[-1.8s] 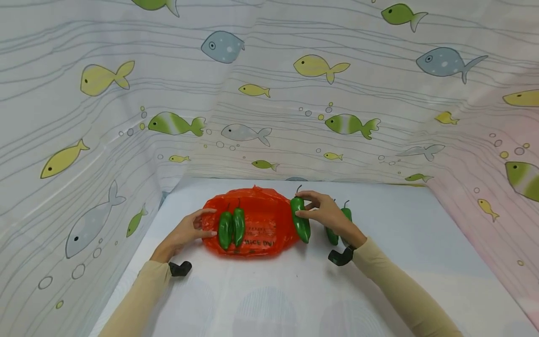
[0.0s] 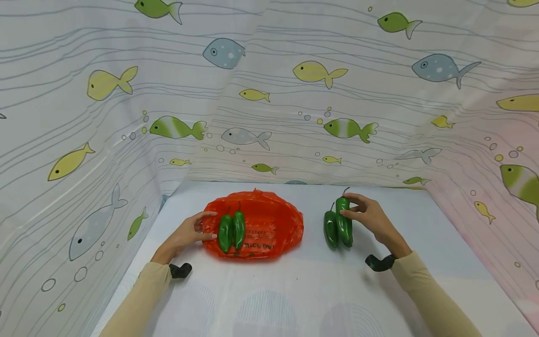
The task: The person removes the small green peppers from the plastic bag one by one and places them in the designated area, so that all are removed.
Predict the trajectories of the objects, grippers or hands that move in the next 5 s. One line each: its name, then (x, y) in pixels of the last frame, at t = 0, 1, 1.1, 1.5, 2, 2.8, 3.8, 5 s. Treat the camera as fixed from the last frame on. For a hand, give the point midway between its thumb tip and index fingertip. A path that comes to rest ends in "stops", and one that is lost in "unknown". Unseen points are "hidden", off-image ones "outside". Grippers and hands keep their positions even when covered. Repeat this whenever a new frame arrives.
small green pepper: (344, 221) (356, 225) (356, 226) (359, 227) stops
right hand: (338, 204) (351, 211) (352, 212) (354, 214) (354, 215) (356, 215) (332, 203) (266, 211)

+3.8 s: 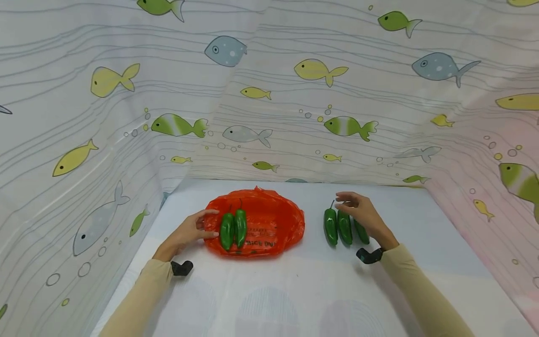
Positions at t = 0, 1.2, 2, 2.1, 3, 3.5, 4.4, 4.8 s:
small green pepper: (241, 227) (241, 227) (241, 227) (241, 227) (245, 226) (246, 227) (247, 227) (251, 231)
right hand: (332, 201) (267, 209) (247, 217) (246, 218) (240, 218) (239, 217) (239, 216) (242, 220)

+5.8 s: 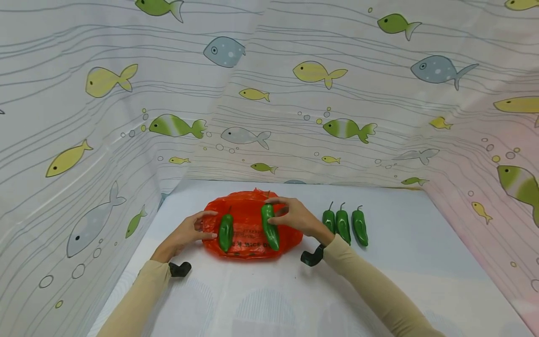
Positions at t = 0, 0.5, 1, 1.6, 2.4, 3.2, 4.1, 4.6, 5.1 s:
small green pepper: (270, 227) (286, 221) (304, 220) (328, 221) (358, 223) (375, 227) stops
right hand: (262, 213) (279, 208) (298, 207) (324, 206) (353, 209) (373, 214) (372, 218) (371, 217) (371, 212)

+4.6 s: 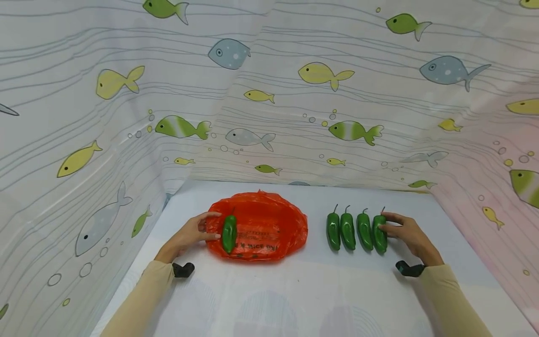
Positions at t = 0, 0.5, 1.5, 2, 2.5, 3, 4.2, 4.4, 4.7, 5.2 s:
right hand: (377, 221) (377, 216) (334, 201) (304, 204) (269, 209) (243, 217) (225, 223) (224, 223) (223, 223) (220, 227)

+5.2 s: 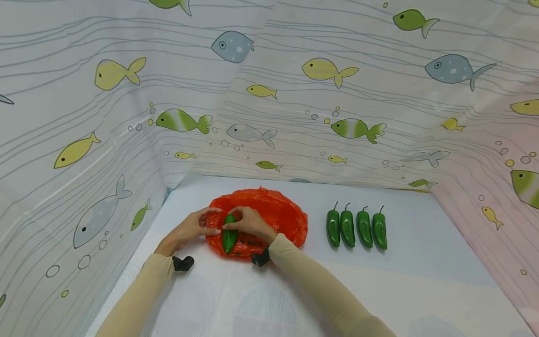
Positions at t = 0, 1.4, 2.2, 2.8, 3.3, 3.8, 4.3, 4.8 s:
small green pepper: (230, 233) (237, 230) (248, 224) (265, 218) (275, 218) (293, 216) (313, 217) (333, 222)
right hand: (220, 222) (225, 219) (238, 211) (257, 204) (268, 204) (286, 202) (307, 203) (327, 206)

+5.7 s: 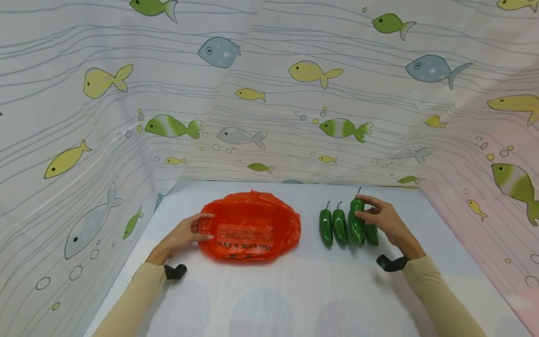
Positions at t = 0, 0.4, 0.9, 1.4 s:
small green pepper: (357, 221) (370, 222) (384, 224) (388, 229)
right hand: (353, 206) (364, 207) (377, 209) (382, 213)

